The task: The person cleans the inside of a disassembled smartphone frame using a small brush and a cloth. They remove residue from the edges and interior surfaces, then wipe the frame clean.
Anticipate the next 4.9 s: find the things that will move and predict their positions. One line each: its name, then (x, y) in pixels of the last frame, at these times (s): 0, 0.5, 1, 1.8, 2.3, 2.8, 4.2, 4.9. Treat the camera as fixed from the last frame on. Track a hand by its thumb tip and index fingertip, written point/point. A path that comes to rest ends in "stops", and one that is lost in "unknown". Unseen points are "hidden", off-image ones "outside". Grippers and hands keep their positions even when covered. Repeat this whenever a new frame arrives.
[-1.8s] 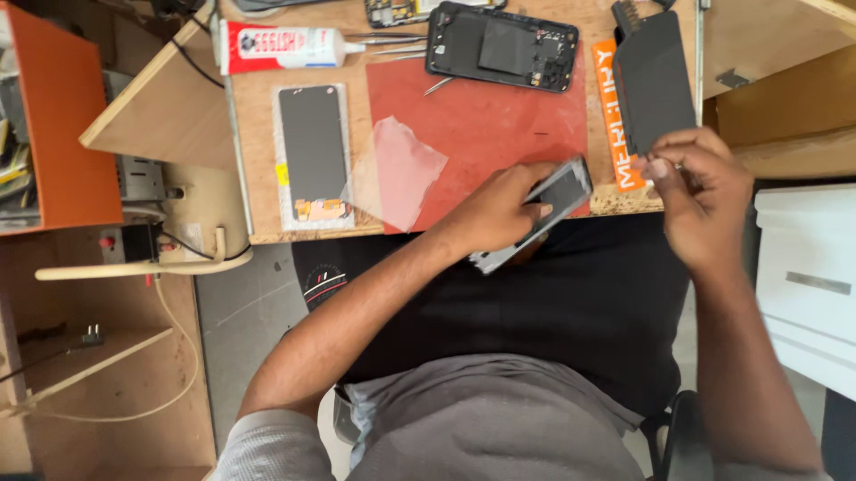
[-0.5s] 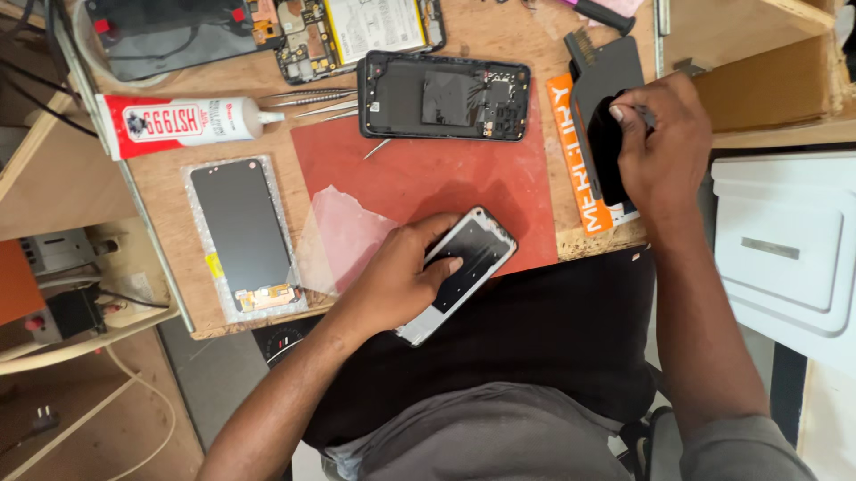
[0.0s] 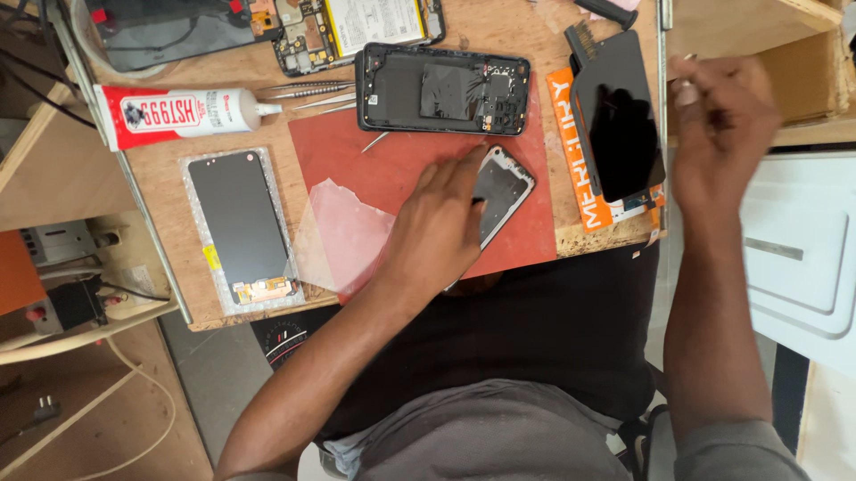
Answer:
silver and black smartphone frame: (481, 214) (458, 235) (461, 234) (463, 230) (464, 233) (469, 233) (470, 235) (469, 241)
small thin metal scraper blade: (682, 83) (482, 260) (412, 261) (407, 277) (411, 272) (409, 272) hidden (417, 268)
left hand: (480, 206)/(481, 142) (484, 375)/(497, 340) (450, 356)/(437, 291) (438, 353)/(440, 298) (439, 355)/(436, 305) (439, 361)/(440, 310) (438, 357)/(447, 296) (439, 356)/(450, 292)
right hand: (679, 82)/(671, 62) (498, 228)/(500, 228) (421, 257)/(415, 250) (411, 277)/(409, 273) (416, 265)/(414, 261) (413, 268)/(415, 266) (429, 265)/(424, 271) (438, 263)/(425, 266)

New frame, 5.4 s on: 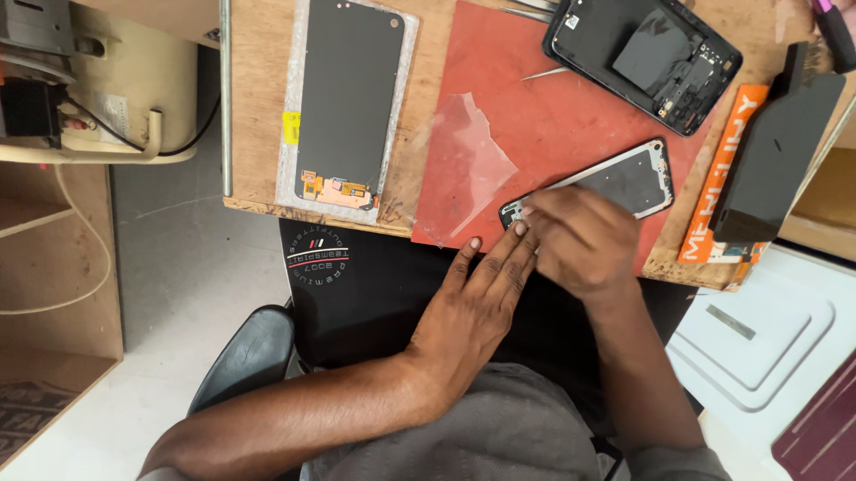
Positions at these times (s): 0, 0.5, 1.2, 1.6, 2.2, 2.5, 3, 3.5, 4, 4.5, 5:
right hand: (536, 216)/(535, 208) (524, 209)/(531, 211) (519, 208)/(530, 213) (541, 189)/(553, 201) (527, 203)/(540, 206) (536, 199)/(546, 202) (528, 198)/(542, 206) (539, 199)/(545, 179) (540, 196)/(519, 192) (537, 206)/(523, 194) (537, 202)/(527, 190)

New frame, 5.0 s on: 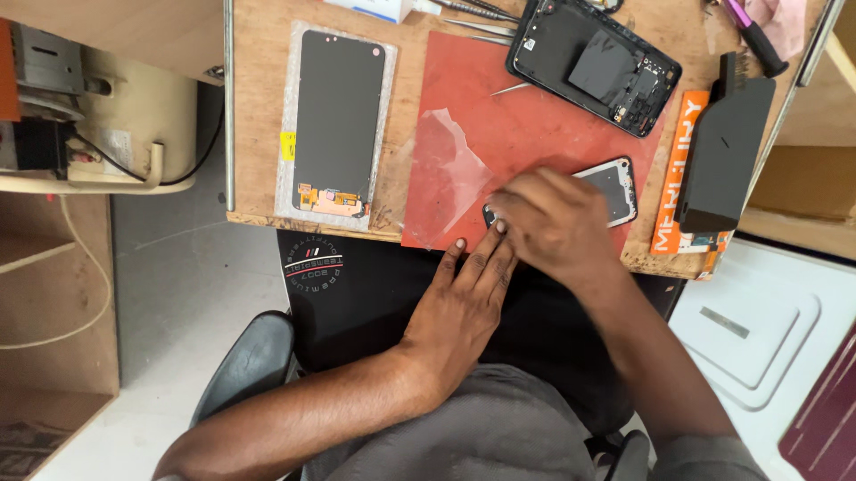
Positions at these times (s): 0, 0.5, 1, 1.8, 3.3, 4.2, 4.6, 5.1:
small thin metal scraper blade: hidden hidden hidden hidden (626, 157) (595, 167) (579, 172) (552, 186)
left hand: (478, 312)/(508, 248) (479, 313)/(511, 246) (483, 313)/(512, 247) (475, 317)/(512, 243) (500, 267)/(501, 207) (511, 265)/(499, 213) stops
right hand: (520, 211)/(508, 200) (534, 173)/(534, 167) (530, 196)/(514, 191) (529, 196)/(525, 190) (632, 153)/(643, 152) (596, 172)/(604, 177) (591, 173)/(584, 172) (579, 181)/(565, 183)

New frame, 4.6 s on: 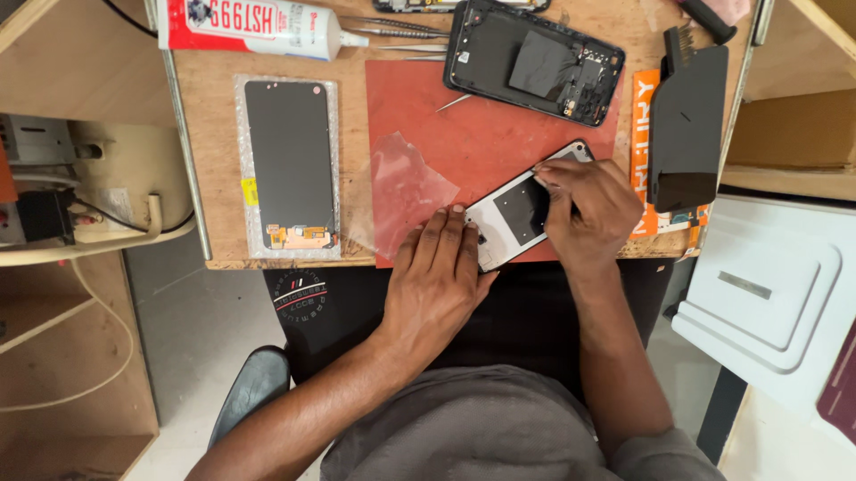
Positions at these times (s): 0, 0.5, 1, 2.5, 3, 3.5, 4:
small thin metal scraper blade: (536, 174) (513, 190) (491, 206) (560, 163) (561, 162) (561, 161) hidden
right hand: (549, 173)/(541, 173) (539, 183)/(524, 186) (502, 207)/(506, 205) (544, 168)/(556, 166) (507, 196)/(518, 198) (545, 167)/(557, 168) (561, 175)/(557, 148)

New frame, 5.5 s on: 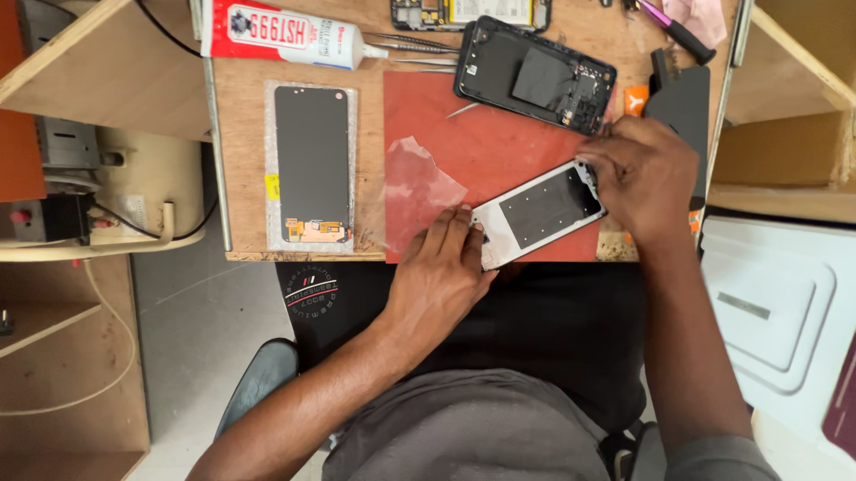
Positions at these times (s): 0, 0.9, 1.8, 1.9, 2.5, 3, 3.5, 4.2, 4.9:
small thin metal scraper blade: (579, 160) (636, 126) (587, 160) (587, 159) (515, 253) (606, 164) (589, 161) (587, 163) hidden
left hand: (487, 278)/(473, 228) (485, 274)/(472, 227) (484, 274)/(474, 223) (486, 273)/(475, 223) (498, 270)/(485, 236) (532, 350)/(513, 323) (498, 277)/(484, 209) (494, 271)/(483, 216) (492, 273)/(487, 232)
right hand: (568, 154)/(560, 155) (650, 147)/(641, 129) (594, 154)/(601, 153) (595, 155)/(603, 154) (527, 245)/(530, 235) (616, 159)/(628, 161) (599, 157)/(614, 159) (590, 155)/(605, 165) (570, 180)/(560, 177)

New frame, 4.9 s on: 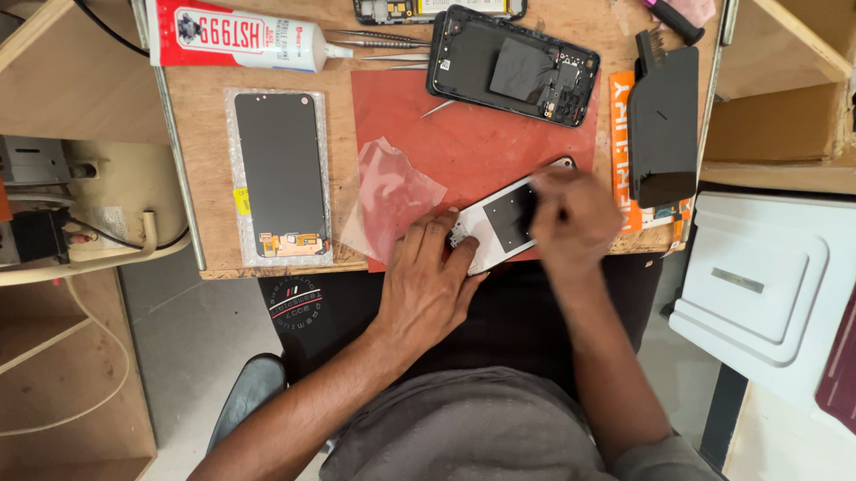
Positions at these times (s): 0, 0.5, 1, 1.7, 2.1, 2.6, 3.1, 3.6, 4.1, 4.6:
small thin metal scraper blade: hidden hidden hidden (482, 275) (558, 221) (577, 162) (576, 165) (557, 174) (539, 182) (521, 190)
left hand: (480, 279)/(473, 238) (481, 280)/(477, 242) (481, 284)/(477, 247) (486, 284)/(475, 259) (491, 312)/(470, 303) (480, 291)/(447, 212) (478, 280)/(448, 210) stops
right hand: (557, 181)/(546, 179) (570, 175)/(556, 166) (565, 158)/(564, 167) (485, 272)/(493, 264) (565, 207)/(565, 205) (580, 158)/(592, 155) (572, 167)/(579, 175) (525, 189)/(528, 193) (524, 185)/(529, 189) (522, 192)/(532, 192)

